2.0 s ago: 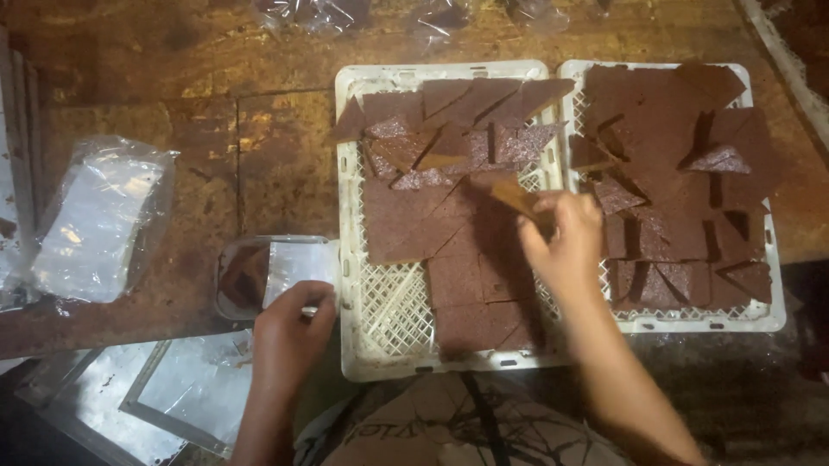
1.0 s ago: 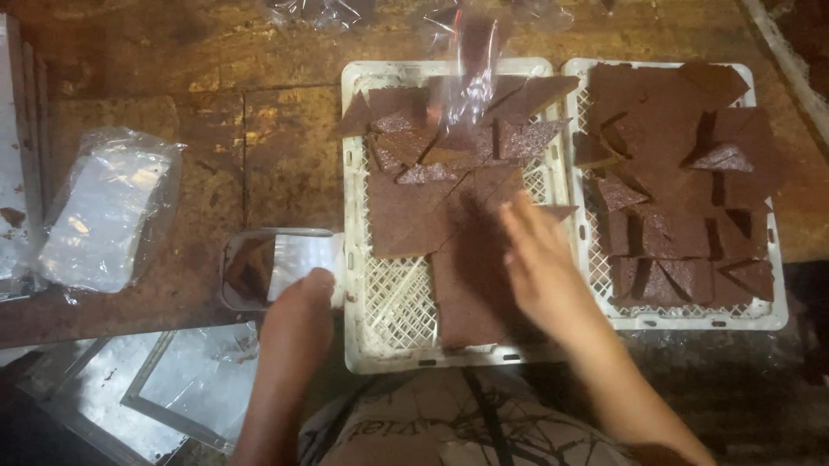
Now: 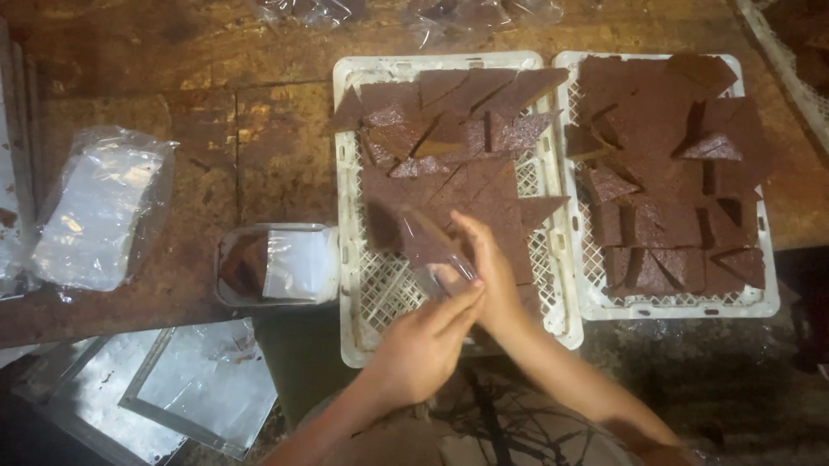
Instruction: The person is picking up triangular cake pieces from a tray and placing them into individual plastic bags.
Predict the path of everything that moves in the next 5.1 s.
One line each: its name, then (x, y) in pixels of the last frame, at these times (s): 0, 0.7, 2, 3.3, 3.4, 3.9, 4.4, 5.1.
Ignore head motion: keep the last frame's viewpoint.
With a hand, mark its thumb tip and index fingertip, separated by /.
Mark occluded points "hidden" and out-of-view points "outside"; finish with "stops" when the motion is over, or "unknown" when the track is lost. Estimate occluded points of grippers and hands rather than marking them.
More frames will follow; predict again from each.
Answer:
triangular brown cake piece: (499, 188) (499, 188) (459, 160) hidden hidden hidden hidden hidden
triangular brown cake piece: hidden (491, 217) hidden (487, 214) (485, 217) (405, 278) (480, 152) hidden
triangular brown cake piece: hidden hidden hidden hidden hidden (508, 214) (478, 231) (435, 254)
clear plastic bag: hidden hidden hidden (294, 252) (294, 254) (351, 258) (480, 136) hidden
clear plastic bag: hidden hidden hidden hidden hidden hidden (292, 253) (314, 238)
left hand: (467, 330)/(483, 296) (304, 286)/(311, 270) (310, 284)/(319, 273) (313, 281)/(316, 274) (310, 289)/(316, 284) (371, 299)/(383, 255) (331, 272)/(321, 241) (360, 296)/(375, 244)
right hand: (436, 262)/(455, 215) (540, 230)/(548, 217) (482, 193)/(491, 162) (474, 231)/(488, 199) (490, 239)/(494, 221) (453, 297)/(420, 284) (507, 235)/(494, 174) (446, 270)/(430, 249)

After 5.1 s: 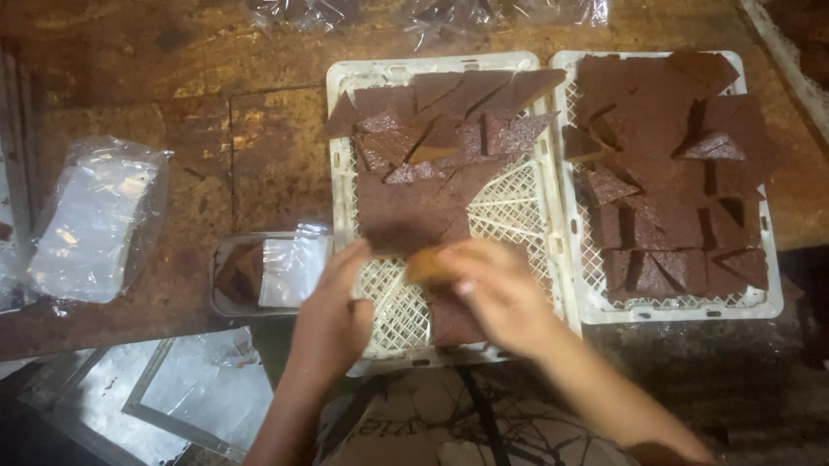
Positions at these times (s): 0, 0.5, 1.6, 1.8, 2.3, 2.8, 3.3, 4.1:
triangular brown cake piece: (430, 265) (409, 278) hidden hidden hidden hidden hidden hidden
triangular brown cake piece: (493, 259) (493, 259) (495, 224) (403, 271) (476, 139) hidden hidden hidden
triangular brown cake piece: hidden hidden hidden (516, 269) (518, 256) (520, 244) (396, 248) hidden
triangular brown cake piece: (500, 310) (500, 310) (500, 310) (500, 310) (500, 310) (500, 310) (505, 303) (512, 294)
clear plastic bag: (308, 249) (367, 259) hidden hidden hidden hidden hidden hidden
clear plastic bag: hidden hidden (291, 260) (327, 240) (470, 133) hidden hidden hidden
clear plastic bag: hidden hidden hidden hidden (287, 262) (297, 253) (390, 236) hidden
left hand: (356, 306)/(370, 253) (381, 296)/(401, 256) (327, 292)/(330, 265) (368, 296)/(379, 247) (325, 294)/(332, 264) (326, 288)/(328, 274) (429, 308)/(447, 276) (316, 294)/(313, 285)
right hand: (441, 281)/(425, 260) (426, 298)/(391, 282) (508, 242)/(510, 221) (443, 296)/(419, 276) (510, 235)/(502, 176) (514, 282)/(503, 256) (430, 295)/(405, 286) (520, 311)/(519, 292)

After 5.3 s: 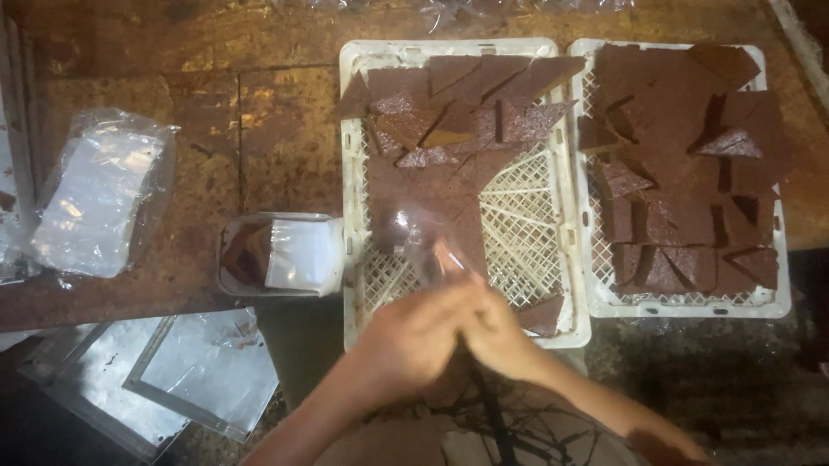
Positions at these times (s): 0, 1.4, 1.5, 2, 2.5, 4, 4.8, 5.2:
triangular brown cake piece: hidden (447, 305) (448, 224) hidden hidden hidden hidden hidden
triangular brown cake piece: hidden hidden hidden (491, 242) (474, 221) hidden hidden hidden
triangular brown cake piece: (489, 251) (489, 251) (489, 251) (489, 251) (489, 251) (489, 251) (489, 251) (455, 257)
triangular brown cake piece: hidden hidden hidden hidden hidden hidden (408, 280) (452, 252)
clear plastic bag: hidden (430, 285) (449, 221) hidden hidden hidden hidden hidden
clear plastic bag: hidden hidden hidden hidden hidden (303, 242) (367, 249) (452, 252)
left hand: (442, 325)/(472, 285) (427, 308)/(455, 282) (362, 272)/(365, 295) (319, 282)/(320, 259) (368, 289)/(383, 238) (334, 272)/(324, 282) (390, 285)/(400, 237) (385, 301)/(412, 287)
right hand: (459, 306)/(438, 316) (464, 305)/(459, 305) (489, 256)/(460, 194) (493, 260)/(506, 258) (505, 246)/(512, 221) (509, 215)/(514, 200) (422, 297)/(404, 274) (482, 268)/(458, 212)

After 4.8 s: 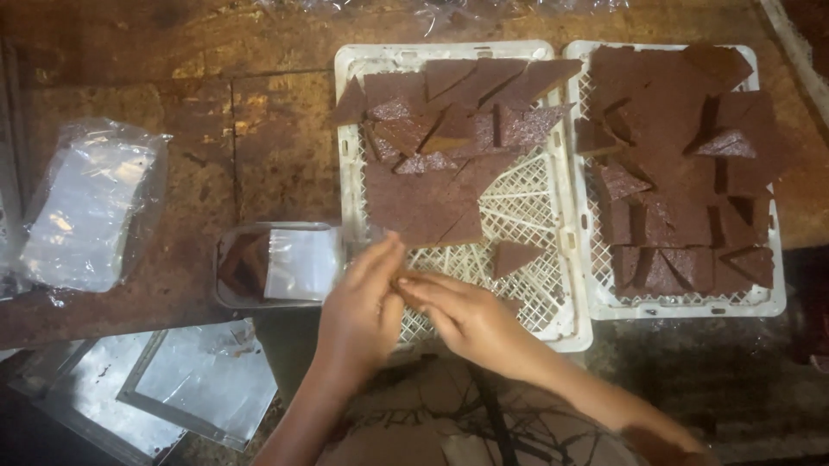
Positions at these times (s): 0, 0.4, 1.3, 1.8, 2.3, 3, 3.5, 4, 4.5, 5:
triangular brown cake piece: (513, 256) (480, 265) (399, 288) hidden hidden hidden hidden hidden hidden hidden
triangular brown cake piece: (510, 307) (510, 307) (510, 307) (510, 307) (463, 275) hidden hidden hidden hidden hidden
triangular brown cake piece: (412, 290) (456, 261) hidden hidden hidden hidden hidden hidden hidden hidden
triangular brown cake piece: (492, 168) (492, 168) (492, 168) (492, 168) (492, 168) (493, 201) (493, 219) (468, 281) (451, 264) (366, 266)
clear plastic bag: (369, 259) (456, 261) hidden hidden hidden hidden hidden hidden hidden hidden
clear plastic bag: hidden hidden hidden hidden hidden (300, 259) (301, 248) (341, 246) (415, 273) (373, 263)
left hand: (393, 295)/(403, 246) (389, 311)/(415, 296) (383, 293)/(397, 256) (329, 281)/(326, 277) (367, 300)/(383, 259) (323, 298)/(326, 293) (326, 267)/(322, 250) (387, 301)/(396, 250) (459, 317)/(484, 286) (435, 304)/(452, 264)
right hand: (427, 307)/(409, 285) (487, 276)/(462, 221) (408, 299)/(389, 286) (498, 268)/(483, 233) (483, 282)/(472, 263) (501, 187)/(480, 153) (504, 244)/(503, 228) (482, 298)/(471, 275) (452, 257)/(473, 209) (433, 327)/(408, 303)

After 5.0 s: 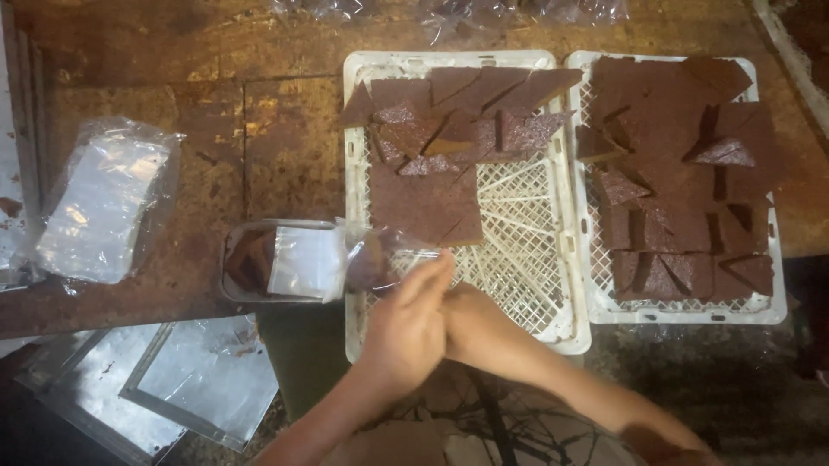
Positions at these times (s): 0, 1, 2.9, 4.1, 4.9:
left hand: (435, 300)/(452, 260) (250, 317)/(264, 312) (254, 305)/(253, 301) unknown
right hand: (432, 323)/(408, 299) (523, 279)/(520, 290) (535, 276)/(514, 260) (468, 151)/(428, 108) (469, 236)/(472, 216)

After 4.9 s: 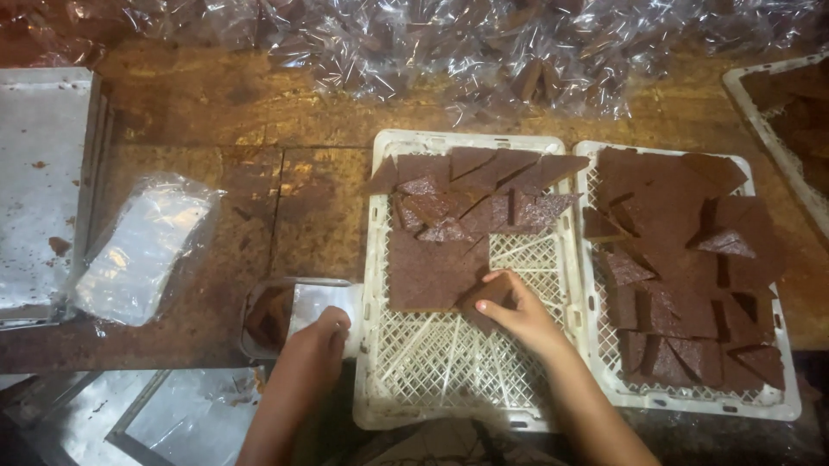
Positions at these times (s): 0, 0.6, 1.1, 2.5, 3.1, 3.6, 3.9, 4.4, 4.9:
triangular brown cake piece: (484, 300) (480, 313) (420, 340) hidden hidden hidden hidden hidden hidden
triangular brown cake piece: hidden hidden (483, 291) (505, 282) (475, 352) hidden hidden hidden hidden
triangular brown cake piece: hidden hidden hidden (463, 284) (463, 284) (461, 287) (464, 311) (439, 354) hidden
clear plastic bag: (321, 306) (324, 309) (382, 300) hidden hidden hidden hidden hidden hidden
clear plastic bag: hidden hidden hidden (328, 309) (467, 346) hidden hidden hidden hidden
clear plastic bag: hidden hidden hidden hidden (330, 317) (333, 310) (334, 307) (410, 318) hidden
left hand: (345, 331)/(337, 332) (331, 341)/(353, 313) (408, 351)/(422, 310) (330, 336)/(344, 311) (443, 397)/(472, 368) (339, 344)/(333, 344) (335, 347)/(333, 340) (415, 374)/(438, 338) (330, 351)/(329, 351)
right hand: (481, 305)/(484, 285) (486, 324)/(476, 307) (464, 366)/(434, 338) (504, 291)/(509, 285) (474, 343)/(457, 317) (451, 312)/(468, 275) (473, 322)/(472, 305) (445, 362)/(434, 350) (532, 250)/(526, 220)

